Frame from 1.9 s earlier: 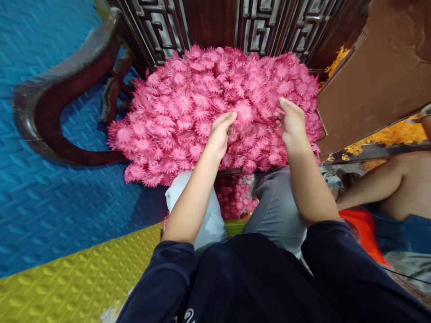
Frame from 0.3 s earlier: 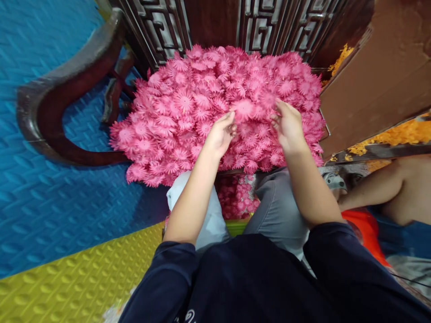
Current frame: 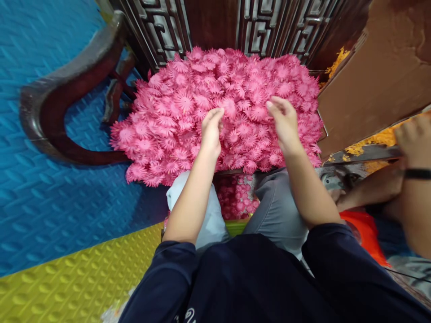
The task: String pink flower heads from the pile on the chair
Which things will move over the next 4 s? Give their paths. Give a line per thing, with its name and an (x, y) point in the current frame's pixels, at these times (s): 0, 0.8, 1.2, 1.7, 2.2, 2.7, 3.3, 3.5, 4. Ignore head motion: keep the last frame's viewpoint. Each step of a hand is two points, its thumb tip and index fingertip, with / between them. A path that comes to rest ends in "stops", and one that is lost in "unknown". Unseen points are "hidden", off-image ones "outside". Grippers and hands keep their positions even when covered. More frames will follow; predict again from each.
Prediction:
layered pink flower head: hidden hidden (256, 116) (241, 121) stops
left hand: (224, 106)/(223, 113) (235, 139)/(236, 128) (233, 125)/(230, 115) (232, 124)/(238, 123) (245, 127)/(244, 121) (244, 116)/(244, 124) (243, 122)/(242, 123) (243, 120)/(241, 123) (244, 117)/(240, 121)

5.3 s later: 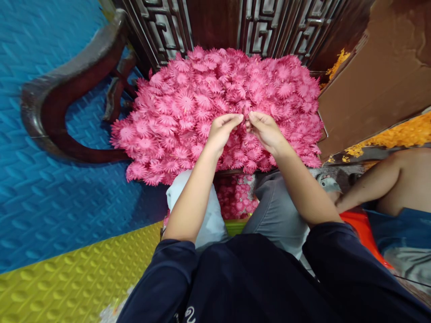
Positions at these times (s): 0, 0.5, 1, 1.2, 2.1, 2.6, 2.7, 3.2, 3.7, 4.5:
left hand: (245, 116)/(243, 120) (238, 108)/(242, 114) (246, 116)/(244, 113) (246, 116)/(241, 117) (247, 118)/(238, 122) (244, 116)/(239, 114) (243, 117)/(239, 114) (245, 118)/(237, 126) (251, 122)/(246, 124) (249, 119)/(244, 123)
right hand: (251, 112)/(246, 122) (245, 115)/(245, 109) (247, 114)/(241, 119) (246, 116)/(242, 121) (246, 112)/(240, 122) (249, 109)/(242, 116) (248, 111)/(241, 117) (248, 112)/(242, 120) (256, 103)/(235, 113) (258, 101)/(241, 109)

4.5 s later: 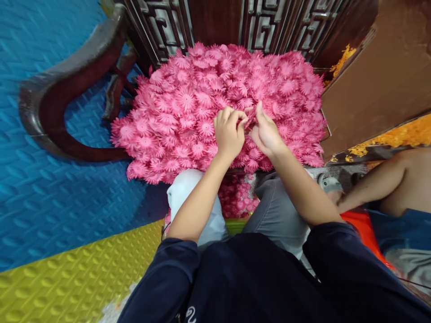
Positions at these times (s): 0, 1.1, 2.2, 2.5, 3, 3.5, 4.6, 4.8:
layered pink flower head: (251, 116) (250, 119) (243, 118) (242, 120) (243, 118) (244, 119) (251, 119) (253, 120)
left hand: (251, 117)/(245, 121) (247, 114)/(243, 114) (241, 110)/(231, 113) (243, 114)/(234, 113) (244, 115)/(239, 115) (244, 114)/(238, 119) (251, 116)/(244, 122) (250, 120)/(246, 123)
right hand: (260, 99)/(243, 107) (247, 115)/(250, 115) unknown

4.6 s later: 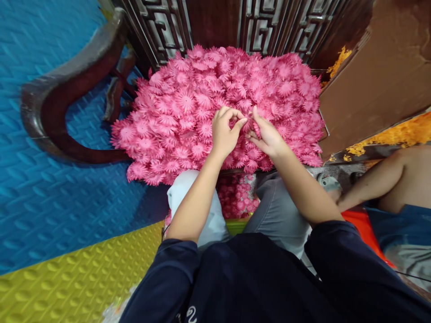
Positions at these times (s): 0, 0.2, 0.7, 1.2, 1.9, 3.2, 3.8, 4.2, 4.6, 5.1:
left hand: (249, 117)/(243, 122) (249, 121)/(245, 123) (254, 121)/(246, 124) (253, 121)/(247, 121) (254, 121)/(247, 119) (256, 121)/(249, 124) (254, 120)/(247, 125) (255, 124)/(247, 125) (255, 122)/(247, 125) (249, 126)/(245, 125)

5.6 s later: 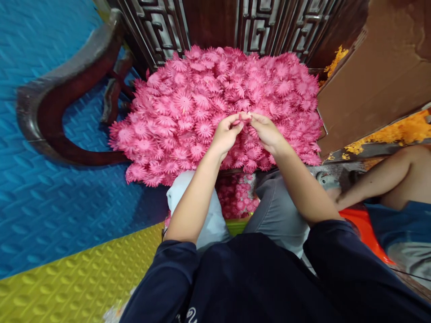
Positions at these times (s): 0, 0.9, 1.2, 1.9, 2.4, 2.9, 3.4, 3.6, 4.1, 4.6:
left hand: (246, 124)/(247, 121) (244, 121)/(244, 120) (239, 116)/(238, 115) (243, 115)/(237, 117) (243, 122)/(243, 119) (239, 117)/(240, 115) (240, 112)/(239, 112) (248, 116)/(245, 119) (250, 121)/(243, 123) (245, 114)/(243, 115)
right hand: (246, 115)/(240, 118) (246, 120)/(247, 122) (242, 114)/(243, 118) (244, 112)/(243, 116) (247, 116)/(245, 118) (244, 111)/(242, 118) (243, 112)/(242, 117) (244, 116)/(246, 120) (250, 126)/(250, 123) (250, 118)/(251, 118)

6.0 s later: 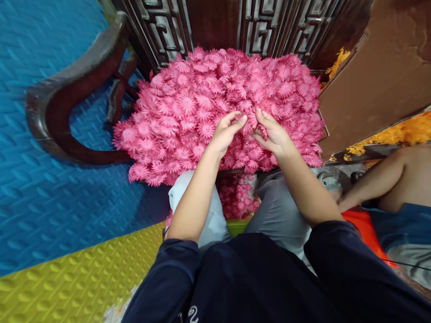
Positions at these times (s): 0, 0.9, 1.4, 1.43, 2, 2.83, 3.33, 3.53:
left hand: (250, 117)/(247, 119) (248, 114)/(244, 116) (248, 120)/(247, 121) (248, 120)/(247, 121) (248, 123)/(249, 124) (251, 121)/(246, 121) (244, 125)/(243, 124) (249, 125)/(246, 122)
right hand: (255, 110)/(251, 117) (251, 115)/(251, 118) (253, 116)/(253, 117) (252, 116)/(253, 116) (265, 104)/(265, 107) (253, 116)/(250, 121) (256, 112)/(253, 125) (251, 118)/(253, 125)

